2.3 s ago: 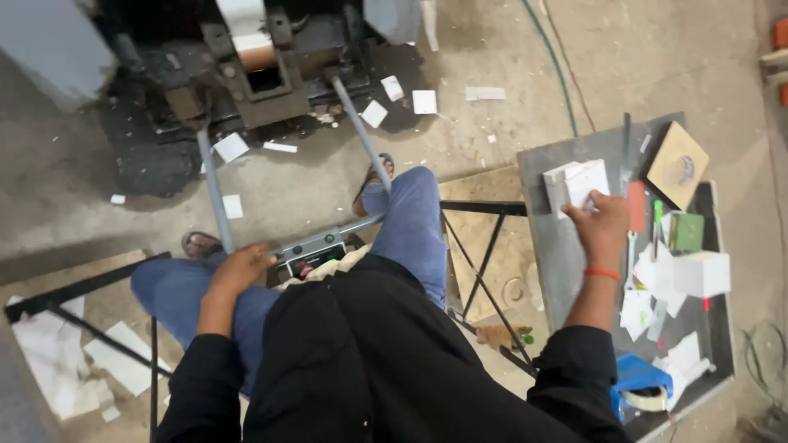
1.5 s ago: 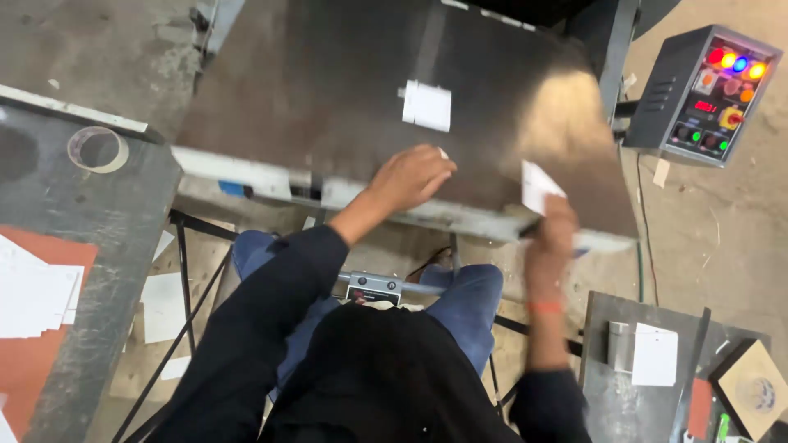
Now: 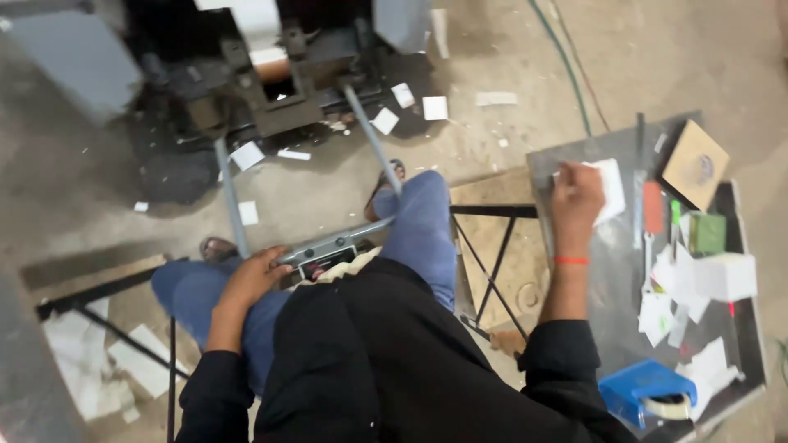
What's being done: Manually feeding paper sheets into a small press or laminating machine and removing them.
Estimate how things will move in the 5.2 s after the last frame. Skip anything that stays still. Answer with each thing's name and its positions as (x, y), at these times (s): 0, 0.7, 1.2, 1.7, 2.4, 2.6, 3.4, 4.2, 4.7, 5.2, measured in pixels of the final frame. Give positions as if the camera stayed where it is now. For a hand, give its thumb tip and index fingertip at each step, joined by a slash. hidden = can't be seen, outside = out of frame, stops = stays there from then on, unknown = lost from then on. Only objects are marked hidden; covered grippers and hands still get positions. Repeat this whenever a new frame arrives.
white paper card: hidden hidden (260, 105) outside hidden hidden hidden hidden hidden hidden
white paper card: (605, 190) (600, 189) (303, 115) (242, 49) hidden hidden hidden (72, 374) outside hidden
white paper card: hidden hidden (598, 197) (598, 197) (598, 197) (603, 197) (641, 142) (243, 86) hidden hidden
white paper card: hidden hidden hidden hidden hidden hidden (595, 192) (595, 192) (602, 186) (609, 181)
left hand: (289, 269)/(286, 254) (291, 256)/(290, 245) (314, 168)/(276, 123) (21, 408)/(2, 406) (258, 285)/(251, 268) (296, 276)/(292, 258) (305, 239)/(310, 221) (97, 398)/(71, 379) outside (258, 282)/(250, 269)
right hand: (558, 175)/(561, 166) (615, 205)/(613, 197) (332, 145)/(305, 122) (240, 82)/(246, 60) (474, 171)/(468, 166) (581, 203)/(603, 196) (649, 181)/(636, 166) (262, 107)/(253, 91) unknown

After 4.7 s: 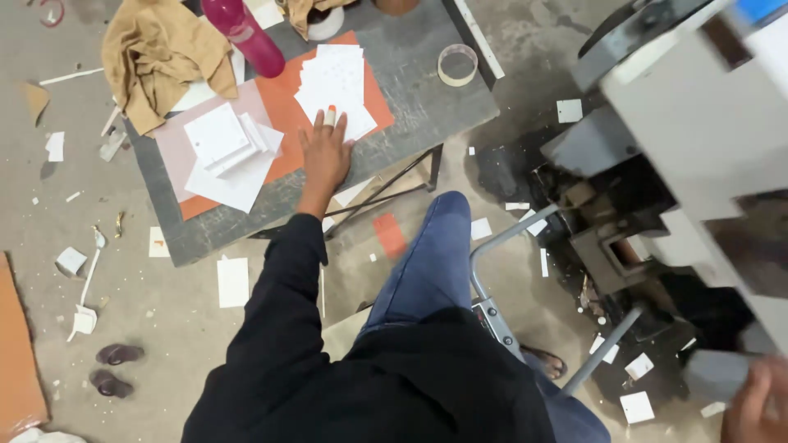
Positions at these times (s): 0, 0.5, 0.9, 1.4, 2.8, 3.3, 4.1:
white paper card: outside outside outside outside hidden hidden (719, 304)
white paper card: hidden hidden hidden outside outside outside (767, 398)
left hand: (347, 140)/(342, 112) (476, 279)/(483, 269) (508, 299)/(513, 290) (693, 362)/(705, 366) (501, 267)/(506, 254) (496, 310)/(498, 301) (692, 345)/(722, 320)

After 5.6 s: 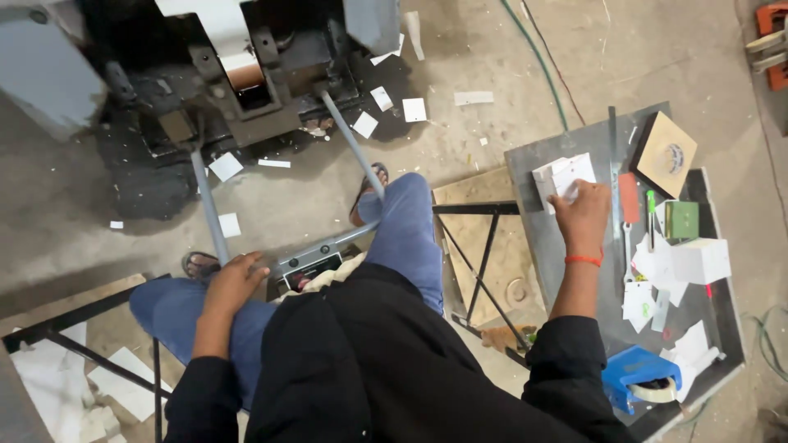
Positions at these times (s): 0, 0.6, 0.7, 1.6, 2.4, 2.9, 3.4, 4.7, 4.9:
white paper card: (574, 176) (575, 180) (597, 153) (188, 43) hidden hidden outside hidden hidden
white paper card: hidden hidden (574, 192) (574, 192) (574, 192) (592, 180) (568, 126) hidden hidden
left hand: (266, 270)/(258, 252) (237, 257)/(238, 247) (246, 251)/(248, 241) outside (249, 283)/(241, 266) (243, 261)/(239, 251) (313, 232)/(317, 216) (216, 319)/(200, 298) (287, 281)/(284, 256)
right hand: (551, 198)/(575, 186) (583, 196)/(581, 193) (599, 187)/(594, 169) (205, 61)/(216, 56) (545, 163)/(544, 161) (580, 197)/(595, 192) (588, 159)/(580, 148) (334, 184)/(339, 184) (539, 177)/(540, 175)

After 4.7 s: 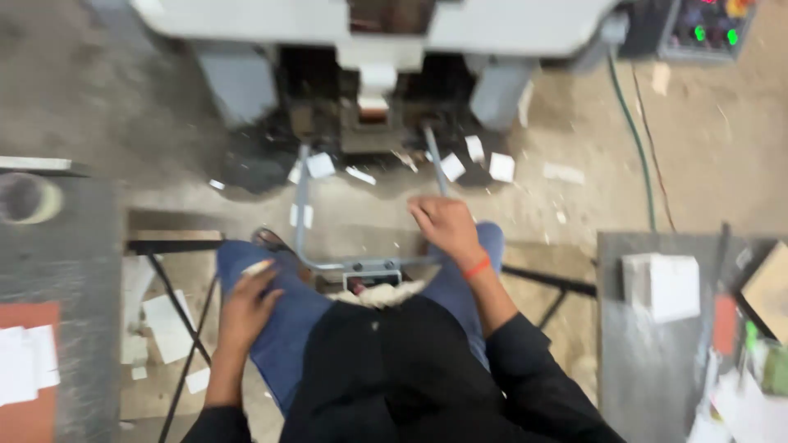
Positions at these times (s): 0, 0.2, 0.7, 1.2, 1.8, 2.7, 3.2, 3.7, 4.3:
white paper card: (674, 287) (674, 287) (682, 270) (699, 210) (354, 120) hidden hidden hidden (321, 244)
white paper card: hidden hidden hidden hidden (675, 268) (675, 268) (697, 275) (720, 233) (368, 137)
left hand: (279, 292)/(272, 270) (344, 279)/(346, 257) (340, 261)/(334, 251) (394, 251)/(409, 231) (281, 267)/(286, 245) (310, 283)/(304, 267) (335, 270)/(328, 259) (375, 251)/(380, 240) (327, 276)/(335, 250)
right hand: (414, 204)/(419, 205) (603, 249)/(605, 247) (654, 290)/(682, 283) (706, 248)/(702, 225) (373, 145)/(356, 129) (528, 234)/(522, 236) (668, 298)/(694, 294) (714, 265)/(710, 250) (383, 159)/(371, 141)

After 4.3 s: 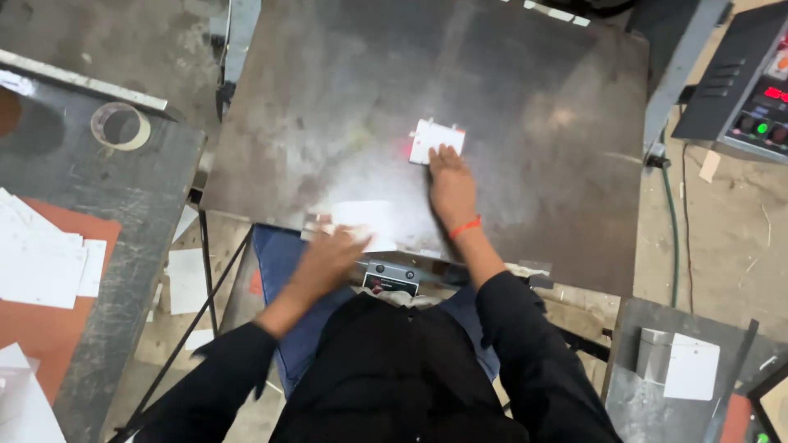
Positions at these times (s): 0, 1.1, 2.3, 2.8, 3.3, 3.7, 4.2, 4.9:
white paper card: (437, 143) hidden (459, 158) (87, 252) hidden hidden hidden hidden
white paper card: (691, 367) hidden (479, 177) (471, 94) hidden hidden hidden (454, 192)
white paper card: hidden hidden (724, 406) (724, 406) (724, 406) (742, 395) (731, 399) (469, 170)
left hand: (354, 257)/(370, 235) (378, 279)/(382, 256) (456, 220)/(448, 176) (114, 282)/(106, 264) (264, 269)/(255, 262) (373, 281)/(373, 266) (374, 282)/(360, 270) (459, 239)/(456, 190)
right hand: (439, 170)/(433, 150) (735, 368)/(742, 367) (483, 200)/(473, 177) (460, 113)/(468, 99) (480, 222)/(478, 211) (730, 382)/(746, 383) (702, 414)/(717, 422) (480, 194)/(472, 171)

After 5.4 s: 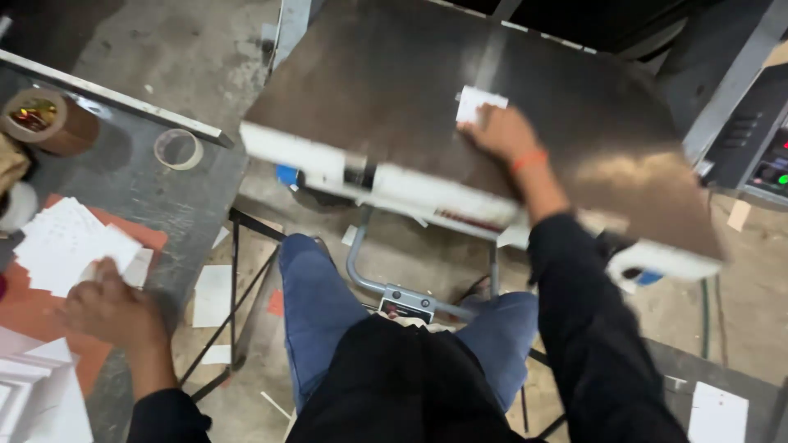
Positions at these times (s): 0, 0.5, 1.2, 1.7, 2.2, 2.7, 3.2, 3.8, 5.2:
white paper card: (480, 107) hidden hidden (527, 82) (432, 255) (129, 292) hidden hidden hidden
white paper card: (717, 415) (717, 415) (757, 420) (786, 352) (475, 181) (516, 54) hidden hidden (114, 290)
white paper card: hidden hidden hidden hidden (780, 429) (780, 429) (780, 429) (776, 421) (505, 69)
left hand: (124, 292)/(115, 273) (283, 265)/(276, 254) (389, 274)/(388, 268) (481, 256)/(491, 250) (416, 293)/(432, 262) (129, 321)/(120, 314) (388, 290)/(395, 272) (399, 275)/(397, 268) (125, 319)/(119, 308)
right hand: (461, 126)/(480, 116) (491, 252)/(492, 248) (725, 428)/(756, 435) (781, 393)/(784, 370) (475, 207)/(466, 184) (502, 67)/(514, 36) (610, 302)/(605, 295) (734, 428)/(757, 440) (490, 87)/(504, 63)

